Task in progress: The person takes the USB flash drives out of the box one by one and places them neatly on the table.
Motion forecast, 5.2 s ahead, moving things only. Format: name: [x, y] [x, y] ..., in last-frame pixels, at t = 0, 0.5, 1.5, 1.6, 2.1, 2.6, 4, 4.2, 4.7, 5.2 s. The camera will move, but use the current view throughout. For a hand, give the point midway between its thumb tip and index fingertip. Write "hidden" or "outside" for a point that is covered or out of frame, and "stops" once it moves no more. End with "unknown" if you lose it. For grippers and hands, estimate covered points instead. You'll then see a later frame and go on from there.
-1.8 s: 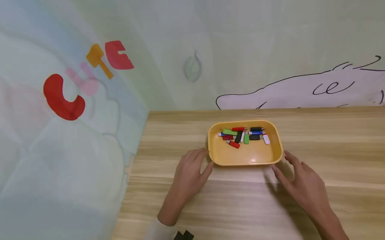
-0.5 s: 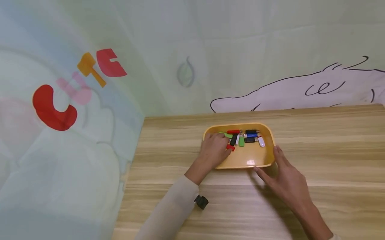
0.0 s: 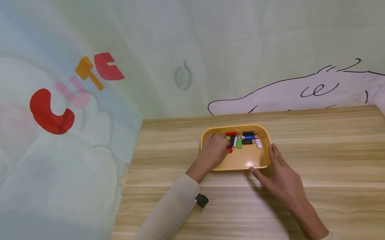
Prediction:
bright red USB flash drive: [229, 150] [229, 149] [229, 149] [229, 148] [227, 146] [218, 150] [209, 177] stops
left hand: [220, 147] [217, 148] [218, 149] [218, 149] [217, 147] [209, 151] [201, 179] stops

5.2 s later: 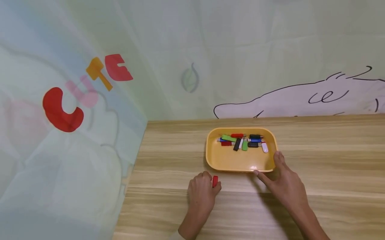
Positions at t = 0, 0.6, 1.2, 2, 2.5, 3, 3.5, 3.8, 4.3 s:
left hand: [208, 182] [204, 165] [213, 151] [220, 143] [222, 144] [220, 145] stops

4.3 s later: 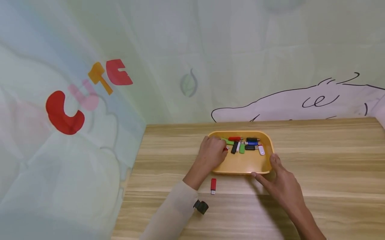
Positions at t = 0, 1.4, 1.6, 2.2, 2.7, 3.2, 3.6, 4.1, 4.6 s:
dark red USB flash drive: [226, 149] [218, 163] [218, 167] [218, 176] [217, 183] [217, 185] [220, 186] stops
left hand: [217, 150] [213, 163] [213, 167] [213, 175] [212, 182] [212, 183] [214, 185] stops

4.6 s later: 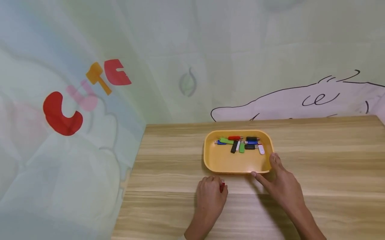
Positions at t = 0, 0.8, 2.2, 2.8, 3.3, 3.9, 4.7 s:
left hand: [216, 186] [216, 187] [216, 164] [222, 155] [223, 150] [225, 148] [227, 151]

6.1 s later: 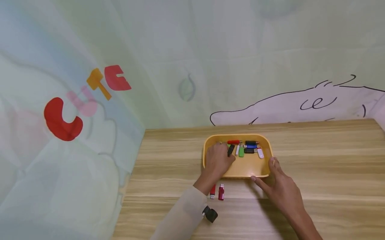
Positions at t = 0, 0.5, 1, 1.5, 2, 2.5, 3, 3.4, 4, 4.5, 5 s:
long black USB flash drive: [231, 150] [232, 150] [230, 154] [228, 158] [226, 162] [224, 168] [225, 176] [227, 181] [228, 188] stops
left hand: [222, 156] [222, 154] [221, 157] [220, 161] [218, 166] [216, 171] [216, 180] [218, 185] [219, 192] [220, 193] [219, 195]

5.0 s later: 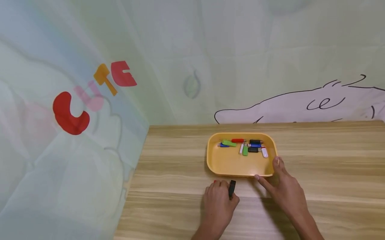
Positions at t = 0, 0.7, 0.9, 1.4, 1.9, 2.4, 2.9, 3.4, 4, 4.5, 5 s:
left hand: [222, 193] [223, 193] [223, 193] [224, 192] [224, 193] [225, 193] [226, 193] [213, 183] [212, 167] [212, 159] [214, 154]

